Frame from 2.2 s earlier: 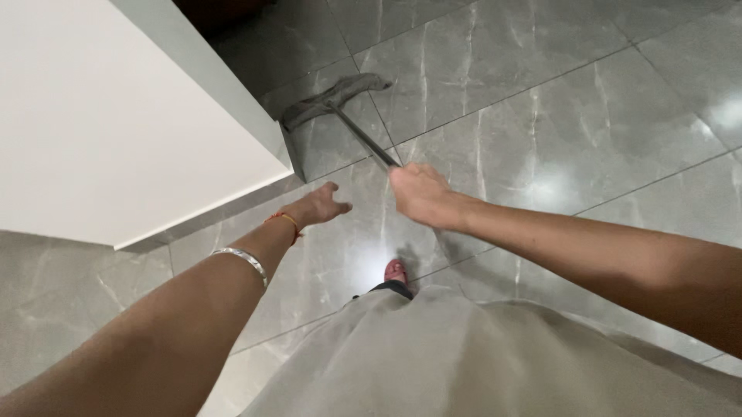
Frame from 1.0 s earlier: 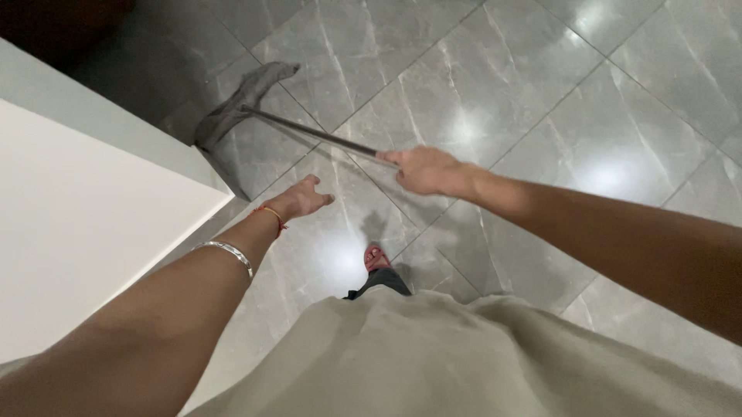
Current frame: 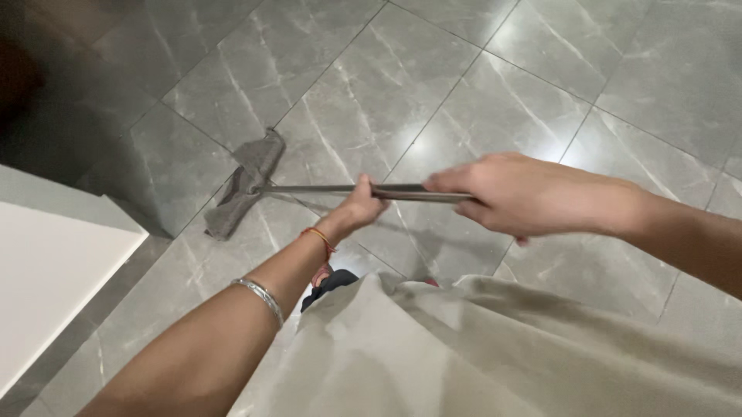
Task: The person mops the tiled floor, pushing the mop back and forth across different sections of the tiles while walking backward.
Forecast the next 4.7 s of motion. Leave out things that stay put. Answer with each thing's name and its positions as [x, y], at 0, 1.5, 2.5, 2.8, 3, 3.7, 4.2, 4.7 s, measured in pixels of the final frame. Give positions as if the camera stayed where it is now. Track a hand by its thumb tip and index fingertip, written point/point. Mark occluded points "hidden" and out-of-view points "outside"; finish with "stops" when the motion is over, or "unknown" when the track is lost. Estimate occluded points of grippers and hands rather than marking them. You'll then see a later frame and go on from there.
metal-handled mop with gray cloth: [315, 189] [208, 76] [416, 92] [396, 83] [363, 67] outside outside [351, 29]
left hand: [392, 200]/[378, 188] [273, 135]/[267, 109] [477, 143]/[452, 127] [446, 140]/[429, 122] [410, 129]/[395, 109] [328, 71]/[300, 30] [326, 77]/[296, 45] [396, 85]/[384, 48]
right hand: [459, 207]/[426, 186] [273, 112]/[259, 101] [577, 83]/[535, 82] [529, 90]/[497, 86] [480, 76]/[451, 66] [327, 2]/[317, 3] [343, 10]/[329, 12] [457, 24]/[431, 26]

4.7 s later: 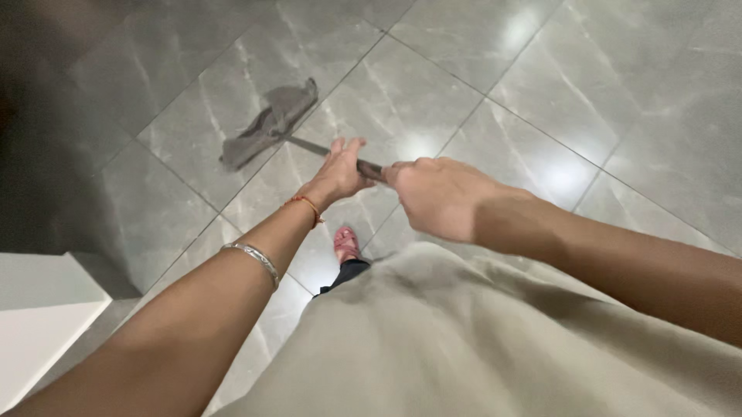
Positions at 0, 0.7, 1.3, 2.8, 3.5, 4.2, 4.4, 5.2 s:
metal-handled mop with gray cloth: [313, 148] [386, 192] [314, 101] [445, 122] [380, 5] outside outside outside
left hand: [371, 185]/[361, 139] [441, 220]/[458, 215] [373, 153]/[390, 151] [517, 189]/[493, 160] [414, 109]/[410, 61] [340, 55]/[326, 44] [334, 35]/[321, 33] outside/[329, 3]
right hand: [422, 196]/[396, 181] [574, 283]/[518, 239] [429, 142]/[395, 121] [587, 179]/[622, 182] [440, 70]/[452, 72] outside outside outside

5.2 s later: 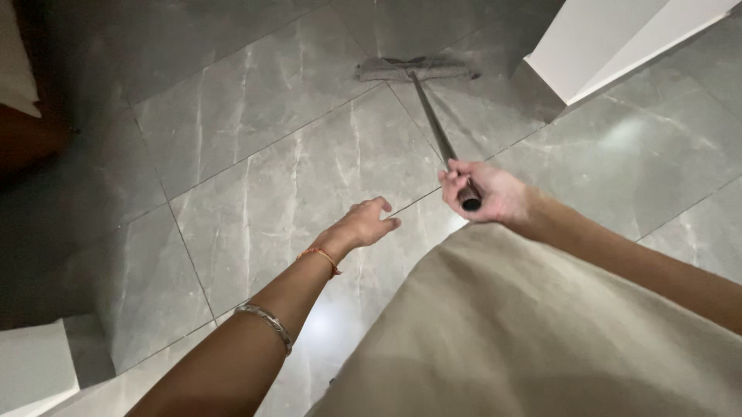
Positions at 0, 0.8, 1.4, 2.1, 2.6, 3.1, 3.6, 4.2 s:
metal-handled mop with gray cloth: [428, 111] [340, 323] [424, 217] outside outside outside outside outside
left hand: [398, 223]/[385, 209] [342, 317]/[337, 276] [333, 347]/[328, 313] outside/[394, 387] outside outside outside outside
right hand: [451, 166]/[447, 177] [333, 354]/[331, 381] [445, 245]/[446, 263] outside outside outside outside outside

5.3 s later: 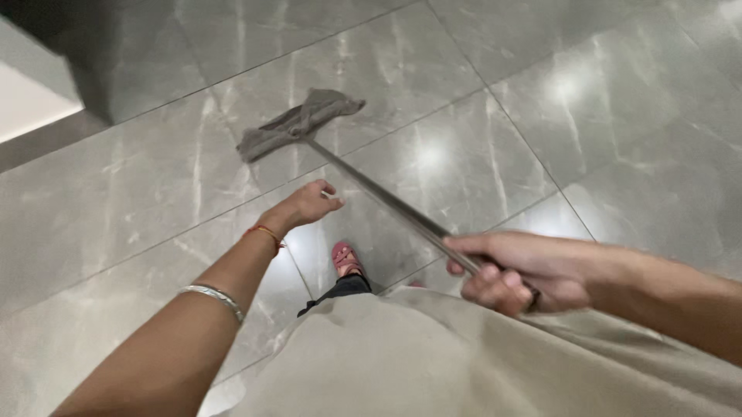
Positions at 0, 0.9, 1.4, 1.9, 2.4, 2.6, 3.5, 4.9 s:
metal-handled mop with gray cloth: [358, 177] [364, 238] [301, 197] [282, 213] [229, 203] [218, 200] [148, 167] [20, 65]
left hand: [342, 202]/[330, 192] [288, 354]/[302, 335] [329, 266]/[313, 259] [321, 225]/[336, 229] [302, 205]/[310, 213] [278, 226]/[273, 217] [215, 171]/[240, 169] [82, 83]/[74, 82]
right hand: [454, 245]/[463, 269] [453, 271]/[467, 292] [333, 212]/[352, 221] [330, 257]/[351, 265] [294, 220]/[304, 232] [280, 236]/[293, 248] [199, 184]/[207, 189] [42, 84]/[26, 79]

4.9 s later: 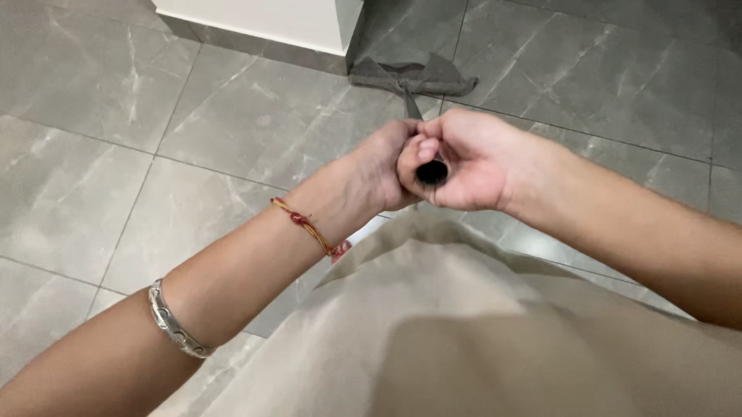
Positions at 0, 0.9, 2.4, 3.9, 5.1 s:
metal-handled mop with gray cloth: [410, 104] [357, 94] [356, 182] [361, 269] [303, 393]
left hand: [427, 131]/[430, 136] [365, 139]/[362, 153] [361, 216]/[341, 226] [391, 278]/[394, 305] [339, 401]/outside
right hand: [414, 134]/[415, 133] [352, 145]/[348, 156] [342, 224]/[338, 242] [358, 320]/[357, 348] outside

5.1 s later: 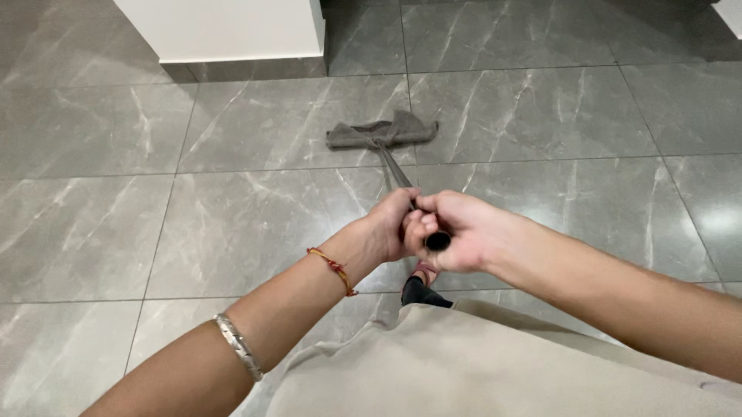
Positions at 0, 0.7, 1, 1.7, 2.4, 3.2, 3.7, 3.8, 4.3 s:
metal-handled mop with gray cloth: [393, 168] [383, 156] [380, 159] [395, 199] [404, 150] [413, 44] [415, 32] [417, 19] outside
left hand: [418, 193]/[419, 206] [390, 210]/[400, 190] [421, 203]/[429, 179] [448, 277]/[446, 262] [454, 221]/[446, 211] [469, 110]/[457, 105] [446, 97]/[444, 93] [458, 86]/[446, 83] [426, 56]/[424, 57]
right hand: [419, 203]/[421, 213] [414, 199]/[406, 190] [403, 209]/[412, 209] [436, 310]/[450, 318] [453, 205]/[462, 228] [481, 15]/[483, 65] [450, 32]/[459, 59] [468, 7]/[475, 41] outside/[428, 16]

